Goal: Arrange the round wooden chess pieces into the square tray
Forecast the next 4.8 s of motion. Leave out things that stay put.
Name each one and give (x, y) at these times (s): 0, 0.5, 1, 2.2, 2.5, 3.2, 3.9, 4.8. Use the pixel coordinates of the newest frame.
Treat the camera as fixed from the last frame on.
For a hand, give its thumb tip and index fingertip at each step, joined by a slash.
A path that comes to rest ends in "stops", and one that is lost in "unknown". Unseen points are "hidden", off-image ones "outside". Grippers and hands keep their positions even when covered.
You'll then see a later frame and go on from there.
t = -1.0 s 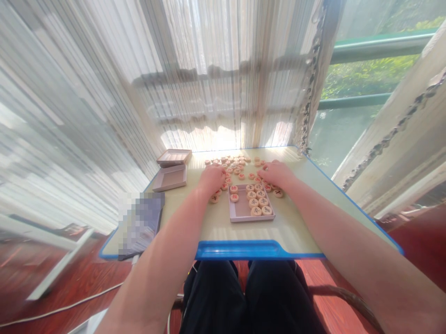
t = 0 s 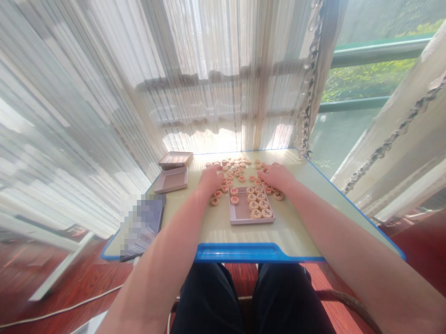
round wooden chess piece: hidden hidden hidden (248, 169) (246, 171) (242, 171) (240, 169) (236, 174)
left hand: (222, 173)/(223, 168) (219, 178)/(213, 175) (222, 180)/(216, 185) (230, 168)/(230, 167) (245, 171)/(246, 175) (243, 175)/(246, 169) (240, 170)/(240, 167) (235, 168)/(240, 167)
right hand: (259, 170)/(263, 170) (259, 169)/(263, 171) (260, 167)/(263, 172) (247, 171)/(247, 171) (243, 173)/(245, 172) (243, 175)/(243, 172) (242, 175)/(241, 170) (240, 180)/(242, 176)

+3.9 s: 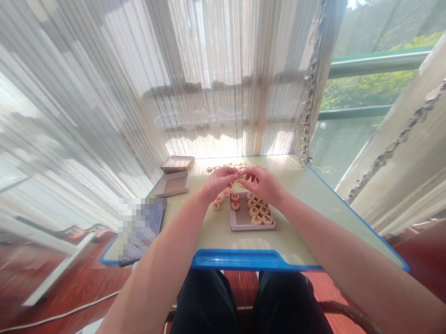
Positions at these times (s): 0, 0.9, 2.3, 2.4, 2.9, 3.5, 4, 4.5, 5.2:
round wooden chess piece: (240, 175) (237, 180) (235, 201) stops
left hand: (241, 176)/(241, 173) (236, 174)/(240, 173) (232, 176)/(236, 174) (232, 176)/(236, 174) (233, 177)/(236, 175) (219, 174)/(214, 166) (211, 179)/(211, 167) (209, 181)/(211, 170) (213, 180)/(216, 172)
right hand: (243, 182)/(242, 176) (241, 187)/(243, 182) (236, 205)/(240, 201) (238, 203)/(241, 200) (244, 198)/(240, 202) (263, 171)/(258, 166) (261, 176)/(256, 177) (258, 179)/(259, 179) (258, 175)/(257, 172)

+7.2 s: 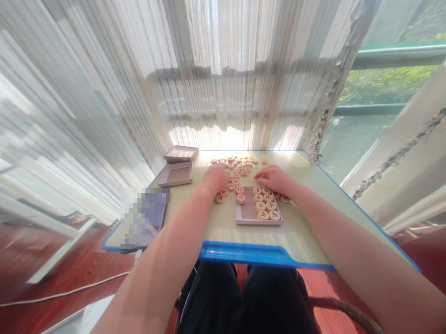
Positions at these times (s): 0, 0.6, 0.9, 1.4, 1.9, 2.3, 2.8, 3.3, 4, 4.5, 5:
round wooden chess piece: (256, 180) (245, 196) (246, 210) (245, 212) (244, 208) stops
right hand: (259, 179)/(255, 179) (250, 194)/(246, 193) (251, 214)/(243, 213) (249, 214)/(243, 213) (245, 209)/(244, 211) (244, 208)/(242, 209) (244, 199)/(242, 201) (245, 196)/(242, 196) (271, 177)/(272, 173) (266, 175)/(267, 174) (267, 174)/(268, 173)

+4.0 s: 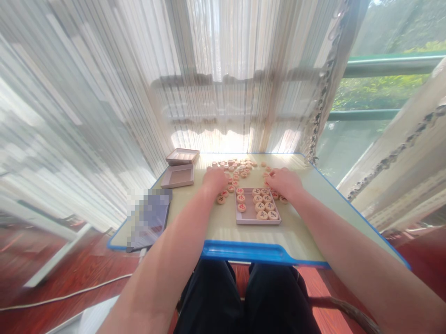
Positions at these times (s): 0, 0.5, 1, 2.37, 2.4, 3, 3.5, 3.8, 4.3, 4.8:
square tray: (258, 206) (258, 206) (258, 206) (255, 202) (255, 201) (254, 194) stops
left hand: (224, 175)/(224, 173) (224, 178)/(228, 173) (232, 174)/(232, 173) (229, 180)/(236, 179) (229, 180)/(236, 179) (228, 175)/(231, 176) (224, 177)/(232, 175) (225, 179)/(233, 176) (217, 175)/(224, 170) (226, 174)/(227, 171)
right hand: (269, 179)/(270, 175) (265, 177)/(266, 176) (265, 176)/(267, 175) (271, 218)/(256, 181) (270, 217)/(256, 180) (269, 211)/(257, 177) (275, 178)/(269, 172) (271, 174)/(266, 170) (272, 173)/(270, 170) (272, 174)/(271, 173)

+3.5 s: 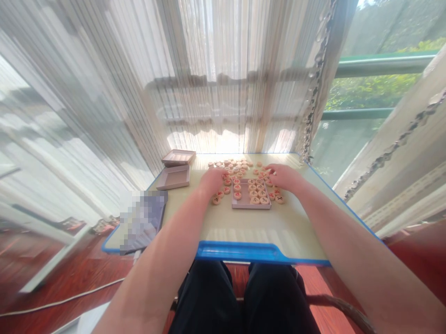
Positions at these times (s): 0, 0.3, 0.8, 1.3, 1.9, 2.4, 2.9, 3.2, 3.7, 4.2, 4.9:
round wooden chess piece: hidden hidden hidden hidden (217, 191) (217, 191) (218, 189) (220, 187) (220, 188) (231, 180) (236, 183)
left hand: (220, 177)/(228, 175) (221, 179)/(230, 177) (214, 175)/(220, 170) (222, 175)/(223, 171) (218, 170)/(217, 168) (218, 181)/(212, 183) (218, 190)/(213, 192) (220, 188)/(220, 185) (218, 186)/(215, 186) (233, 181)/(231, 180) (241, 184)/(238, 183)
right hand: (271, 178)/(265, 171) (267, 173)/(262, 170) (268, 172)/(266, 170) (268, 173)/(267, 172) (270, 171)/(267, 172) (268, 171)/(267, 173) (268, 171)/(267, 172) (271, 168)/(268, 172) (270, 169)/(269, 174) (264, 166)/(262, 167) (240, 188)/(241, 184)

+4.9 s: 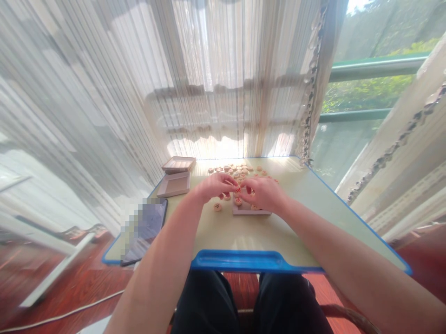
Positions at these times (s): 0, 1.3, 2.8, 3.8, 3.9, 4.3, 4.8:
round wooden chess piece: (237, 188) (237, 198) stops
left hand: (241, 189)/(238, 188) (233, 191)/(234, 190) (235, 201)/(231, 196) (235, 195)/(230, 195) stops
right hand: (240, 194)/(242, 190) (238, 203)/(239, 201) (238, 203)/(242, 201) (238, 199)/(242, 196) (238, 199)/(242, 197) (239, 200)/(242, 199) (243, 199)/(247, 201)

